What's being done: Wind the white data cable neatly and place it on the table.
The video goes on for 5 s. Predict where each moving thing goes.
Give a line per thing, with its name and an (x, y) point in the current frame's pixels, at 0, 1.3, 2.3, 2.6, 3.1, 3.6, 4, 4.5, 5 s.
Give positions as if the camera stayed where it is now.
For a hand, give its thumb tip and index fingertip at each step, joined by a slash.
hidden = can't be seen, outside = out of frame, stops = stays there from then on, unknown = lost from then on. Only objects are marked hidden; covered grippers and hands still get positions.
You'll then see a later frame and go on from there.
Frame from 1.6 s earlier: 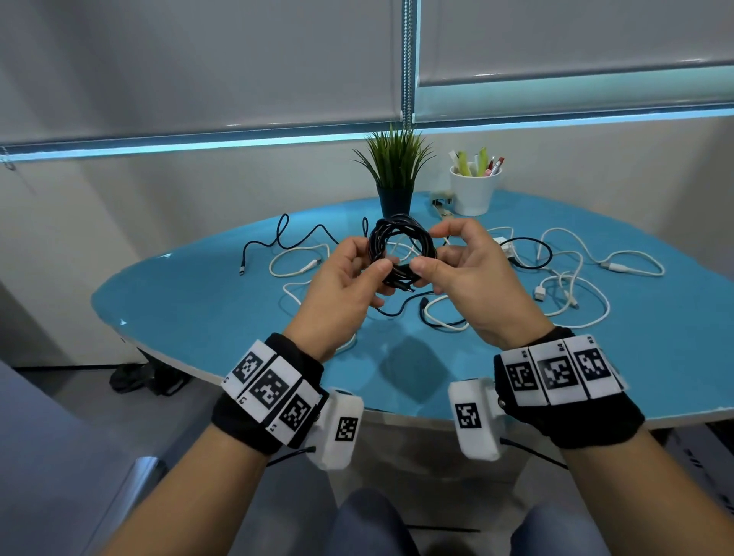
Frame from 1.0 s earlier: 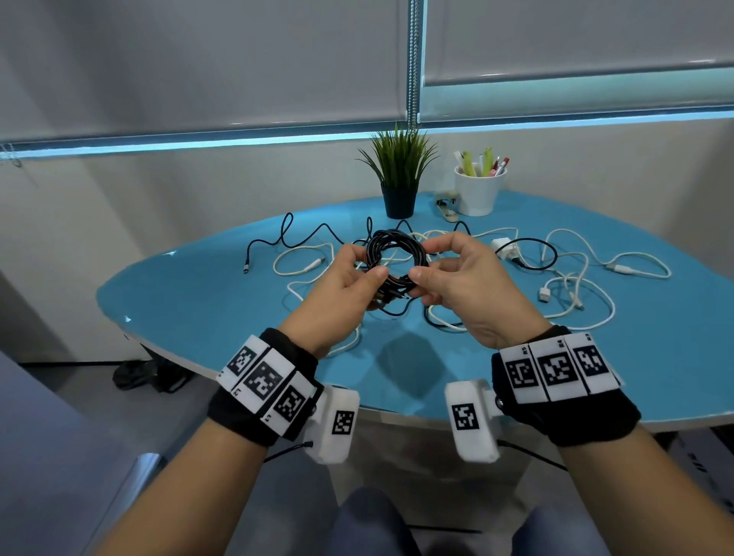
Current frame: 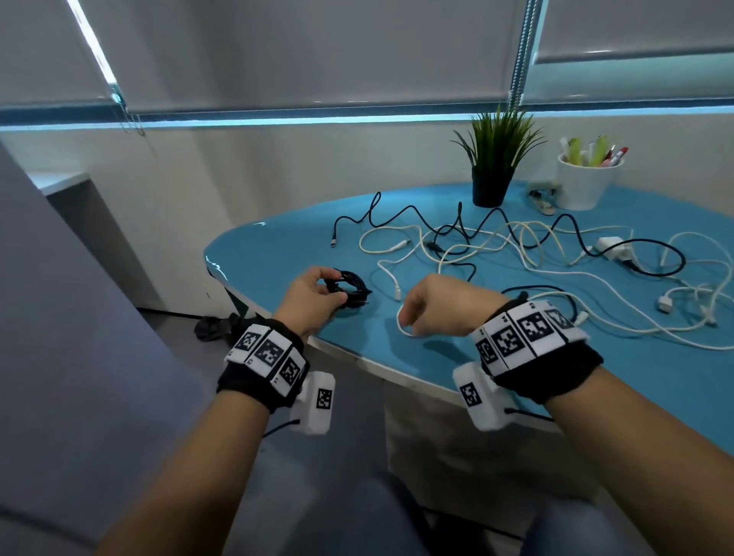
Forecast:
white data cable: (550, 275) (476, 257) (594, 272) (569, 254) (607, 218) (611, 277) (564, 263) (593, 232) (638, 252)
left hand: (343, 294)/(343, 281) (428, 249)/(430, 253) (525, 308)/(530, 309) (510, 242)/(524, 240) (485, 257)/(490, 261) (530, 323)/(534, 329) (493, 241)/(492, 242) (489, 262)/(484, 267) (526, 331)/(521, 334)
right hand: (411, 330)/(399, 325) (474, 251)/(482, 277) (632, 200)/(603, 197) (554, 237)/(529, 251) (615, 198)/(615, 239) (633, 202)/(610, 206) (539, 261)/(538, 287) (585, 219)/(596, 259) (679, 189)/(662, 186)

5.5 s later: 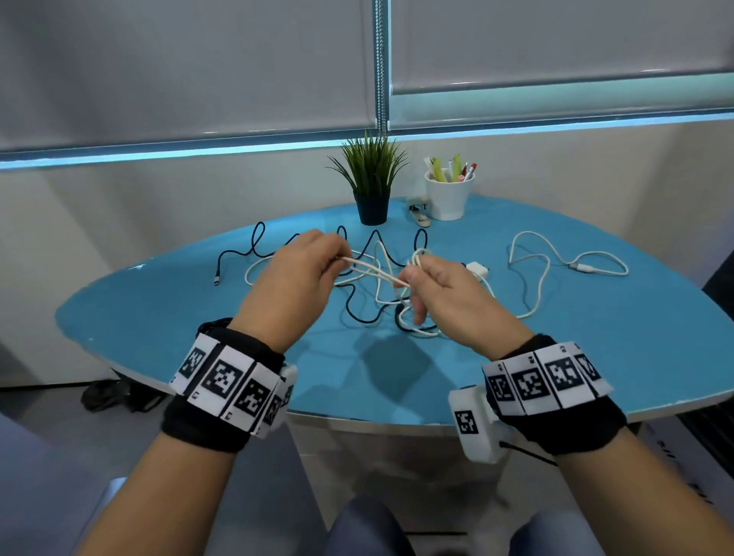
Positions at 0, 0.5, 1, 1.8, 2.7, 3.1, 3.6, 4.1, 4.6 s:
white data cable: (401, 273) (406, 256) (435, 258) (425, 274) (406, 305) (401, 296) (403, 294) (408, 286) (403, 283)
left hand: (345, 257)/(346, 259) (351, 275)/(355, 278) (393, 327)/(397, 329) (369, 274)/(374, 289) (385, 263)/(382, 308) (390, 284)/(401, 297) (386, 273)/(381, 297) (345, 271)/(353, 284) (359, 310)/(352, 308)
right hand: (405, 266)/(400, 290) (422, 230)/(419, 264) (459, 211)/(444, 221) (432, 260)/(426, 272) (402, 273)/(404, 294) (406, 258)/(408, 286) (411, 272)/(402, 280) (417, 260)/(403, 267) (412, 254)/(396, 259)

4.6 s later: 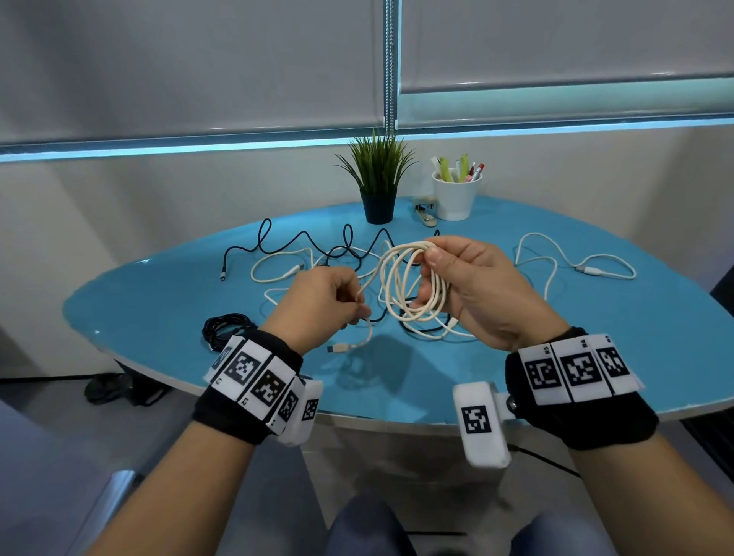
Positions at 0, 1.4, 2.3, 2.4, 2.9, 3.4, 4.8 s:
white data cable: (412, 282) (415, 290) (405, 281) (408, 281) (432, 275) (431, 275) (403, 280)
left hand: (367, 308)/(359, 305) (404, 267)/(390, 255) (409, 279)/(413, 277) (409, 283)/(415, 275) (399, 280)/(411, 285) (418, 349)/(409, 344) (385, 273)/(391, 272)
right hand: (422, 253)/(405, 257) (425, 263)/(408, 265) (411, 267)/(399, 273) (416, 262)/(405, 267) (450, 254)/(436, 259) (440, 241)/(428, 251) (417, 265)/(404, 249)

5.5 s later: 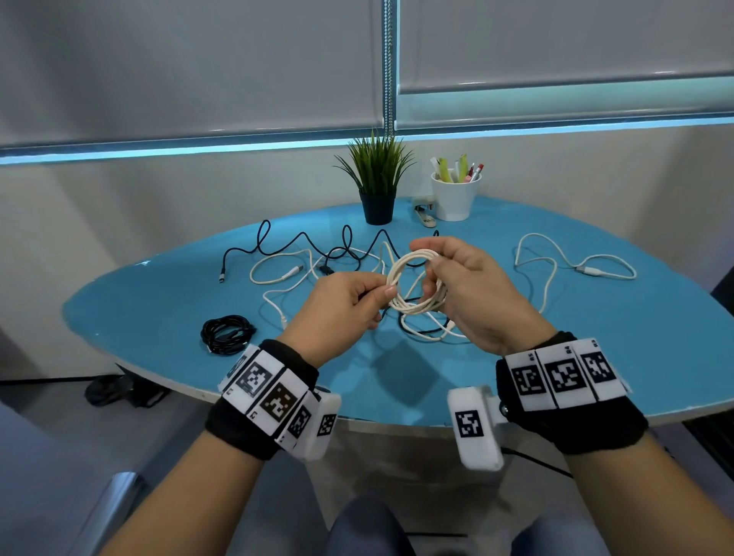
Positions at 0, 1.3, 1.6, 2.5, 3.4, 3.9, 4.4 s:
white data cable: (416, 282) (408, 281) (406, 280) (401, 285) (412, 277) (416, 284) (401, 289)
left hand: (390, 286)/(396, 296) (329, 263)/(335, 272) (339, 270)/(344, 291) (345, 257)/(348, 265) (386, 293)/(387, 292) (394, 307)/(400, 318) (398, 279)/(396, 287)
right hand: (427, 261)/(407, 250) (421, 269)/(414, 262) (419, 264)/(410, 260) (414, 266)/(404, 260) (421, 255)/(410, 253) (421, 257)/(412, 254) (407, 267)/(395, 261)

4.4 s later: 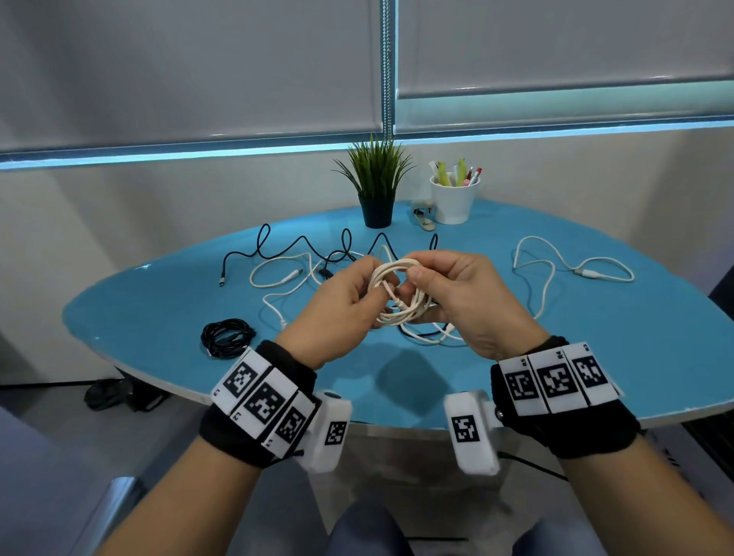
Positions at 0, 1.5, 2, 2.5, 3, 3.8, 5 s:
white data cable: (400, 292) (416, 269) (394, 266) (386, 268) (397, 269) (401, 265) (398, 300)
left hand: (397, 283)/(395, 290) (405, 333)/(396, 332) (397, 287)/(390, 282) (390, 278)/(375, 274) (390, 276)/(376, 267) (377, 262)/(373, 262) (388, 274)/(376, 310)
right hand: (406, 270)/(394, 265) (432, 245)/(425, 238) (416, 257)/(408, 245) (409, 259)/(399, 243) (417, 255)/(407, 252) (409, 270)/(405, 270) (438, 258)/(435, 268)

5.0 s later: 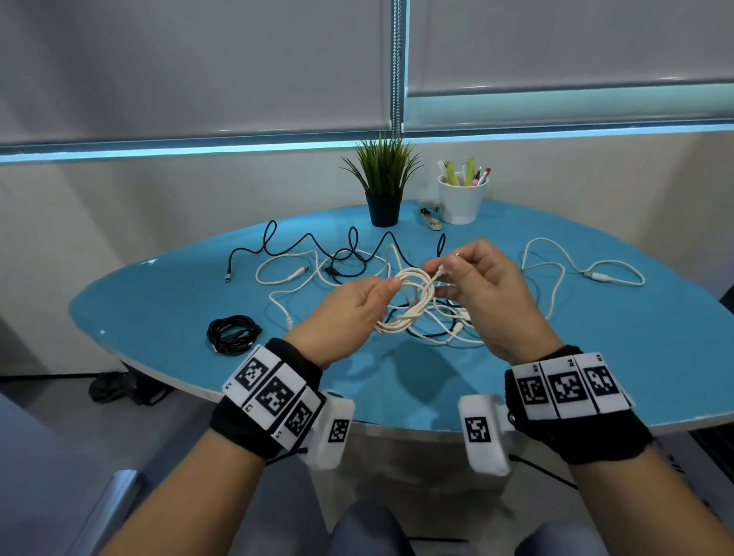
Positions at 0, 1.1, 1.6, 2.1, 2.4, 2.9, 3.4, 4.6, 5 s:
white data cable: (407, 300) (413, 293) (419, 303) (404, 322) (404, 331) (417, 332) (416, 340) (404, 310) (402, 319)
left hand: (397, 274)/(385, 310) (401, 279)/(423, 280) (408, 308)/(422, 304) (389, 276)/(406, 286) (380, 273)/(377, 263) (399, 299)/(417, 297) (414, 316)/(407, 314) (395, 289)/(405, 285) (393, 281)/(401, 270)
right hand: (448, 258)/(446, 268) (424, 272)/(427, 264) (428, 270)/(420, 272) (408, 291)/(399, 288) (407, 302)/(399, 303) (418, 296)/(415, 295) (413, 302)/(405, 302) (401, 290)/(401, 276) (402, 299)/(404, 290)

